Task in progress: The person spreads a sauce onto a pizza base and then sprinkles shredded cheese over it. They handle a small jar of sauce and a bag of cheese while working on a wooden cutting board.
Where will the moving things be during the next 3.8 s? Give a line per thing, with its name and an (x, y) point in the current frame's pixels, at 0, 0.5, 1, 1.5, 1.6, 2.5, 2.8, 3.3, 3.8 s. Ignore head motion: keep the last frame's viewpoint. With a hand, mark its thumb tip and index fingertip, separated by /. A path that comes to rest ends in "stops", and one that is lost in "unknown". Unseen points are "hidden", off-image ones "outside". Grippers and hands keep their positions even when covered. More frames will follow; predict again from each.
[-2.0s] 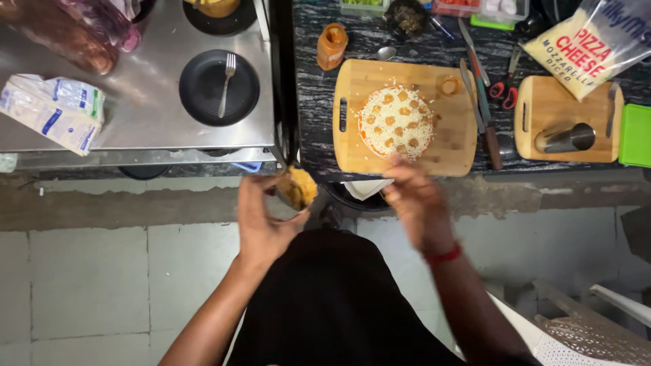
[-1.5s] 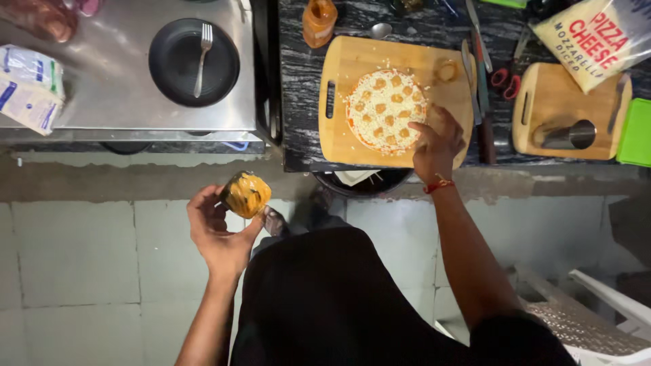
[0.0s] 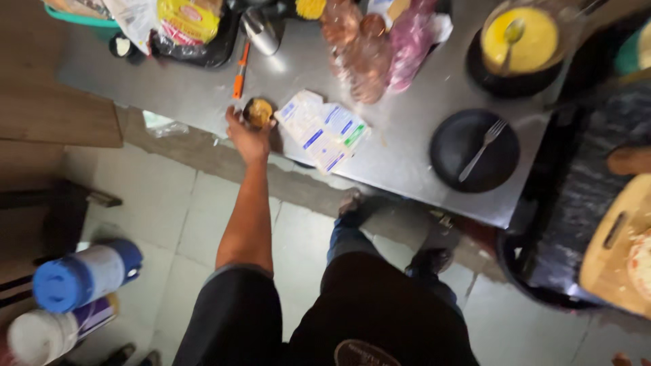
left hand: (273, 121)/(230, 106) (499, 206)/(490, 176) unknown

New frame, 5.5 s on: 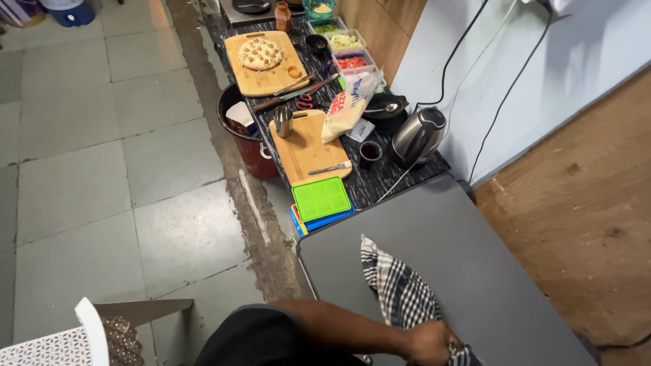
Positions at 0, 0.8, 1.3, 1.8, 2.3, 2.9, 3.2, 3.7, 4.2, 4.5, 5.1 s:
black and white checkered cloth: (405, 297) (436, 297) (392, 254) stops
plastic bag of pizza cheese: (349, 106) (349, 106) (349, 106) (369, 102) outside (273, 27) (274, 26) (270, 26) (262, 18) outside outside
left hand: (446, 356)/(460, 348) (401, 301)/(407, 305) (229, 190)/(237, 192) (189, 107)/(201, 115) (240, 8)/(262, 9) outside outside (234, 4)/(247, 1) outside/(245, 5) outside outside

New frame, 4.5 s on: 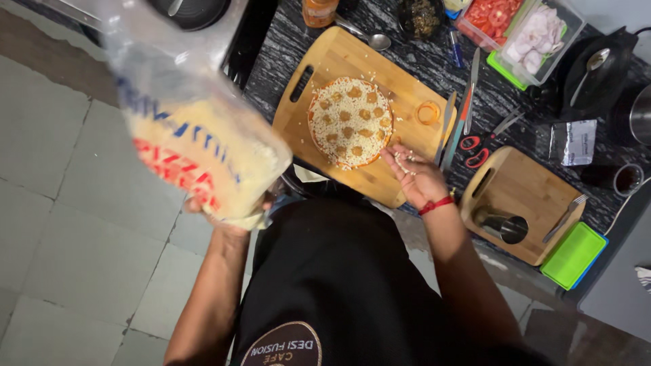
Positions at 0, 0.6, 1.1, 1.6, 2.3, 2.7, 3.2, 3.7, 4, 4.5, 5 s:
plastic bag of pizza cheese: (193, 127) (122, 181) (112, 188) (100, 206) (97, 233) (101, 260) (104, 262) (182, 208) (287, 137) (303, 125) (242, 113)
left hand: (204, 188)/(246, 138) (152, 242)/(196, 166) (139, 261)/(184, 178) (135, 273)/(174, 187) (131, 303)/(157, 212) (134, 321)/(151, 233) (141, 328)/(152, 236) (172, 301)/(175, 229) (283, 211)/(263, 177) (298, 200)/(276, 162) (219, 164)/(256, 126)
right hand: (403, 159)/(399, 149) (382, 163)/(379, 159) (398, 144)/(394, 140) (400, 131)/(396, 125) (397, 98)/(392, 94) (385, 84)/(383, 81) (352, 75)/(343, 73) (350, 102)/(323, 97) (372, 110)/(353, 110) (381, 103)/(359, 91) (395, 138)/(392, 124)

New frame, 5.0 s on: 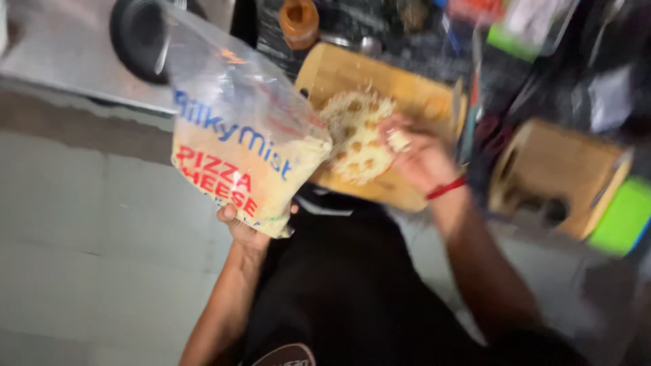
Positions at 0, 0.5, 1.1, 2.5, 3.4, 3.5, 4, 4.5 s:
plastic bag of pizza cheese: (244, 132) (107, 154) (95, 93) (302, 101) (222, 25) (208, 24) (152, 5) outside
left hand: (233, 203)/(259, 152) (180, 201)/(227, 151) (149, 174)/(208, 137) (256, 153)/(270, 108) (162, 65)/(233, 63) (162, 61)/(233, 59) (152, 68)/(221, 59) (145, 72)/(211, 57)
right hand: (402, 126)/(397, 111) (425, 147)/(425, 142) (425, 179)/(426, 174) (380, 139)/(370, 123) (398, 185)/(393, 178) (385, 186)/(382, 182) (366, 159)/(370, 154) (357, 141)/(354, 138)

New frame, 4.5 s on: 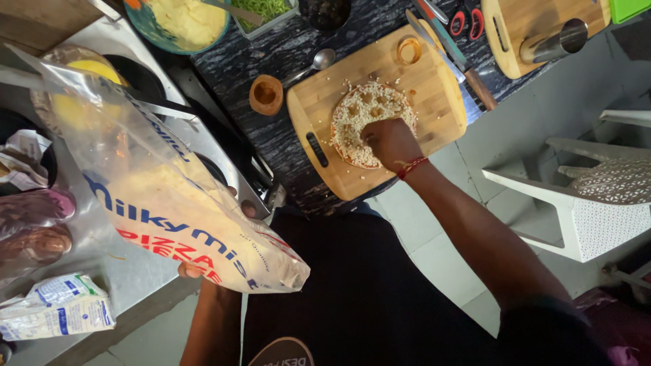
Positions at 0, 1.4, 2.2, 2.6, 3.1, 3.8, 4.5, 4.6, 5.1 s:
plastic bag of pizza cheese: (168, 198) (311, 160) (192, 174) (185, 180) (205, 189) (204, 197) (213, 195) (214, 192) (214, 214)
left hand: (211, 246)/(233, 191) (308, 231)/(294, 190) (225, 234)/(257, 184) (221, 231)/(252, 181) (223, 230)/(256, 181) (222, 238)/(255, 189) (221, 236)/(254, 190) (220, 236)/(253, 190) (211, 251)/(246, 206)
right hand: (369, 141)/(364, 140) (386, 131)/(372, 129) (383, 139)/(380, 138) (376, 140)/(375, 135) (397, 142)/(398, 139) (411, 121)/(407, 117) (373, 95)/(367, 88) (363, 93)/(353, 87) (413, 111)/(388, 103)

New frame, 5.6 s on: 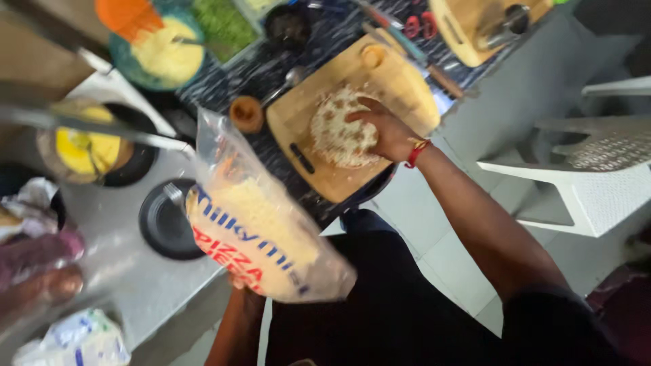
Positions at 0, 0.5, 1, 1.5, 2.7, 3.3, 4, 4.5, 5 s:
plastic bag of pizza cheese: (259, 224) (516, 26) outside outside stops
left hand: (252, 260)/(278, 222) (491, 122)/(483, 103) (419, 235)/(411, 218) (401, 233)/(385, 231) (386, 240)/(376, 240) (383, 239)/(374, 239) stops
right hand: (365, 152)/(347, 122) outside (555, 5)/(556, 6) (529, 58)/(535, 55) (414, 174)/(422, 171) (413, 174)/(422, 172) (411, 176)/(423, 175) stops

